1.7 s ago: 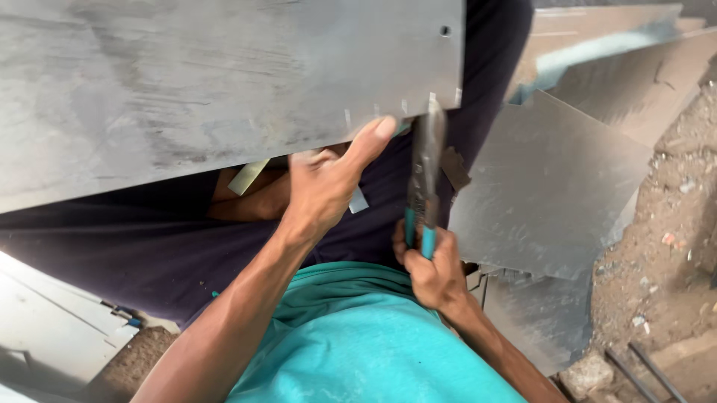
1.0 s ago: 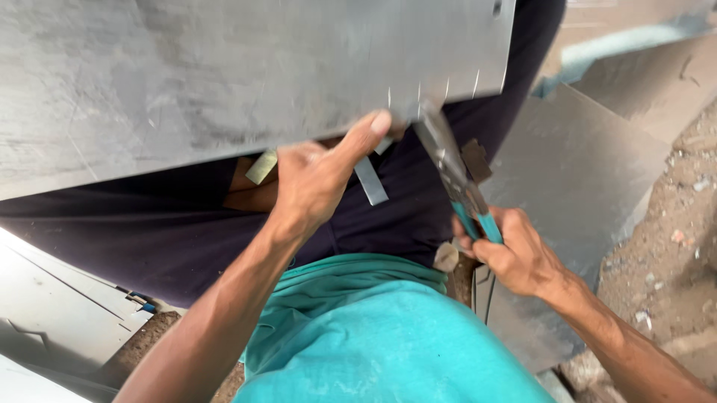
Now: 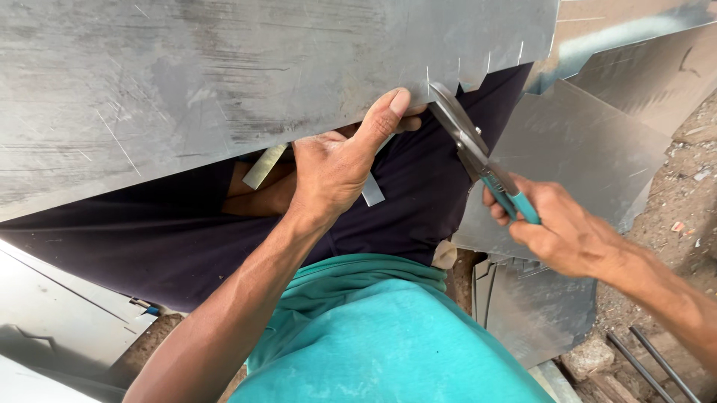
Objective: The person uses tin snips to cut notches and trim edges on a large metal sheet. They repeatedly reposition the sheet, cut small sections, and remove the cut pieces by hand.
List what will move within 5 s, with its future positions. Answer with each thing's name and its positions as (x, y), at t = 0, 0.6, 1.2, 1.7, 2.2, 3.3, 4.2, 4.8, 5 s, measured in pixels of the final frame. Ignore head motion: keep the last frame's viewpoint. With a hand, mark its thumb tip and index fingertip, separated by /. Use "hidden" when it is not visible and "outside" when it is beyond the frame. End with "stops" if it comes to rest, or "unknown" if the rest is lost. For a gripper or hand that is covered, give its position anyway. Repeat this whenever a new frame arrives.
large metal sheet: (241, 78) (227, 77) (192, 66) (194, 43) (181, 29) (179, 29) (158, 99) (170, 103) (171, 86)
teal-handled tin snips: (477, 159) (414, 173) (438, 182) (452, 185) (456, 180) (458, 183) (376, 188) (404, 155) (400, 165)
left hand: (400, 105)/(402, 95) (408, 106)/(407, 108) (439, 94)/(425, 98) (435, 94)/(442, 81) (482, 89)/(458, 106) (452, 89)/(466, 79) (198, 164)/(242, 153) (215, 158)/(248, 149) (282, 115)/(311, 109)
right hand: (517, 233)/(500, 219) (391, 273)/(380, 245) (448, 249)/(441, 240) (447, 246)/(441, 245) (449, 246)/(444, 244) (449, 245)/(446, 243) (414, 258)/(390, 230) (458, 213)/(461, 211) (395, 256)/(375, 219)

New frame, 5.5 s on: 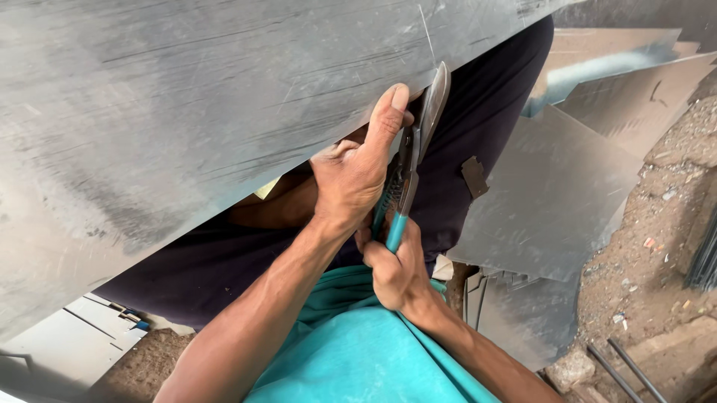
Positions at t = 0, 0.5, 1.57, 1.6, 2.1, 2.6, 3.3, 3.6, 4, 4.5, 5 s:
large metal sheet: (207, 112) (254, 97) (107, 201) (94, 209) (76, 266) (103, 238) (137, 195) (139, 202) (121, 203) (131, 181) (266, 148)
teal-handled tin snips: (408, 168) (437, 204) (362, 239) (345, 243) (263, 275) (315, 229) (375, 169) (406, 243) (397, 260) stops
narrow metal strip: (385, 197) (385, 197) (385, 197) (385, 197) (385, 197) (385, 197) (385, 197) (385, 197) (359, 192) hidden hidden
left hand: (401, 108)/(400, 98) (409, 117)/(409, 139) (153, 254)/(161, 240) (171, 241)/(179, 224) (144, 287)/(166, 258) (186, 248)/(190, 219) (268, 158)/(297, 145) (313, 146)/(313, 136) (282, 177)/(279, 138) outside/(81, 307) (298, 242)/(312, 231)
right hand: (368, 250)/(368, 248) (446, 254)/(443, 245) (408, 259)/(393, 255) (402, 264)/(388, 258) (368, 281)/(349, 264) (403, 250)/(395, 236) (430, 200)/(440, 190) (446, 267)/(456, 240) (354, 201)/(358, 171) (383, 169)/(370, 147) (468, 195)/(489, 186)

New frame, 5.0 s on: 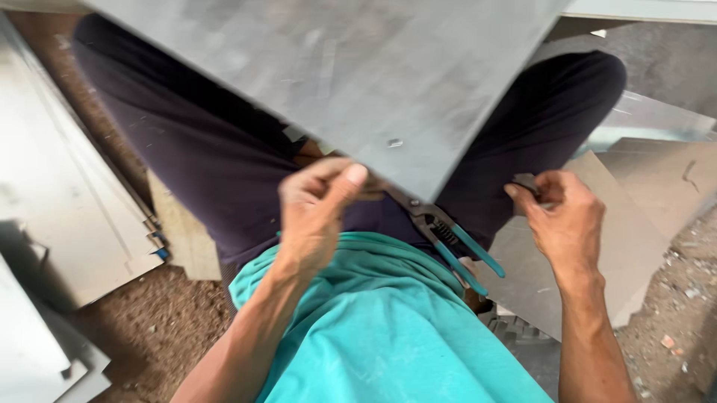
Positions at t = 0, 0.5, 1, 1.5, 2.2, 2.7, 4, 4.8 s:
large metal sheet: (370, 65) (401, 79) (401, 79) (401, 79) (401, 79) (401, 79) (374, 28) (361, 24)
small dark notched metal template: (529, 186) (534, 180) (475, 200) (477, 200) (481, 203) (482, 158) (559, 115) (509, 170)
left hand: (356, 178)/(369, 175) (382, 210)/(399, 176) (394, 212)/(415, 183) (394, 222)/(411, 180) (397, 222)/(395, 170) (400, 180)/(422, 168) (420, 125)/(417, 152) (367, 82)/(366, 108)
right hand: (512, 194)/(534, 191) (528, 164)/(545, 152) (424, 206)/(429, 181) (435, 203)/(432, 187) (429, 203)/(430, 186) (477, 182)/(457, 166) (586, 118)/(557, 102) (499, 218)/(489, 206)

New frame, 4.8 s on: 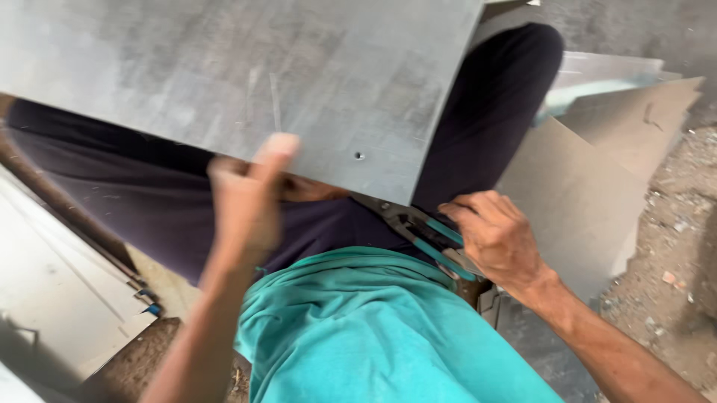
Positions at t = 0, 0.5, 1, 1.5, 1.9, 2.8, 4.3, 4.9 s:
large metal sheet: (269, 78) (331, 54) (399, 62) (424, 64) (421, 62) (224, 146) (261, 130) (161, 155)
teal-handled tin snips: (417, 227) (418, 217) (510, 284) (503, 213) (508, 209) (364, 245) (355, 223) (393, 208)
small dark notched metal template: (469, 162) (455, 185) stops
left hand: (292, 131)/(300, 154) (424, 117)/(421, 133) (488, 143)/(477, 144) (511, 147)/(504, 144) (512, 142)/(503, 140) (238, 246)/(239, 234) (289, 248)/(284, 248) (244, 223)/(245, 236)
right hand: (470, 221)/(457, 212) (455, 262)/(465, 230) (488, 287)/(479, 269) (501, 274)/(478, 256) (508, 272)/(490, 259) (407, 301)/(375, 278) (384, 256)/(384, 248) (426, 245)/(421, 250)

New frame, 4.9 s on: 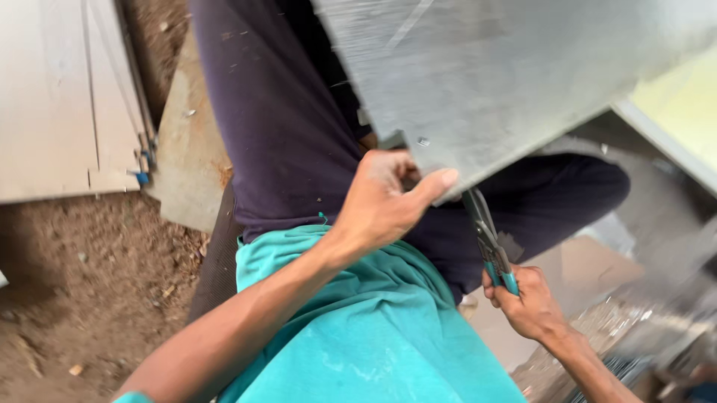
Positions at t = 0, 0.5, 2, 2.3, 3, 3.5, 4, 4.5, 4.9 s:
large metal sheet: (482, 73) (477, 38) (461, 86) (455, 86) (414, 77) (447, 105) (436, 90) (439, 21) (606, 80)
teal-handled tin snips: (487, 241) (443, 171) (534, 264) (533, 258) (486, 239) (476, 220) (464, 243) (457, 242) (485, 251)
left hand: (458, 173)/(431, 180) (326, 116)/(338, 84) (613, 221)/(602, 211) (608, 222)/(594, 211) (503, 173)/(495, 169) (472, 150)/(471, 145) (513, 155)/(495, 150) outside (641, 83)/(652, 75)
right hand: (498, 288)/(490, 289) (466, 233)/(435, 203) (526, 306)/(514, 271) (527, 281)/(515, 270) (514, 292)/(502, 280) (504, 269)/(493, 258) (485, 284)/(483, 282) (493, 265)/(493, 252) (472, 186)/(464, 181)

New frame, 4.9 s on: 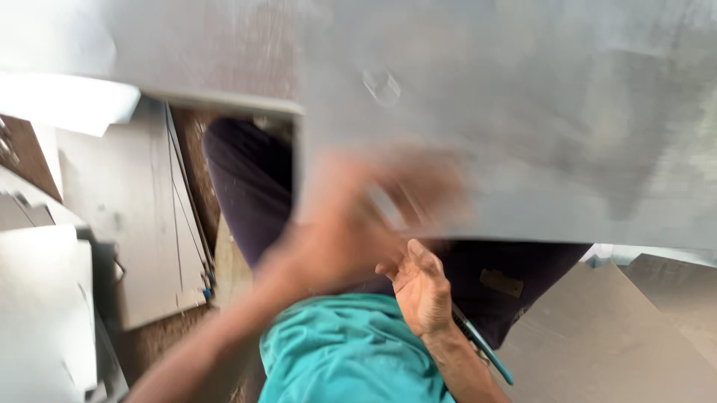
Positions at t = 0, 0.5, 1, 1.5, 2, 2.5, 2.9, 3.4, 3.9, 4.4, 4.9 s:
large metal sheet: (504, 118) (631, 81) (406, 80) (431, 77) (441, 101) (441, 101) (441, 101) (441, 101) (427, 170) (411, 177) (408, 193)
teal-handled tin snips: (476, 341) (476, 341) (476, 341) (476, 341) (476, 341) (476, 341) (476, 341) (476, 341) (474, 321) (360, 275) (360, 266)
small dark notched metal template: (501, 282) (501, 282) (551, 281) (608, 281) (674, 280) (687, 296) (626, 259) (556, 243) hidden hidden hidden
left hand: (392, 190)/(418, 170) (455, 15)/(457, 37) (357, 164)/(370, 193) (545, 220)/(589, 181) (553, 192)/(638, 189) (560, 198)/(643, 190) (557, 205)/(646, 192) (594, 266)/(586, 251) (373, 219)/(370, 209) (361, 261)/(361, 237) (364, 265)/(367, 261)
right hand: (404, 260)/(398, 257) (669, 276)/(672, 272) outside (540, 282)/(547, 272) (677, 266)/(697, 264) (707, 297)/(687, 280) (631, 246)/(650, 237) (554, 270)/(579, 249) (499, 354)/(496, 344) (490, 342)/(458, 309) (479, 330)/(462, 315)

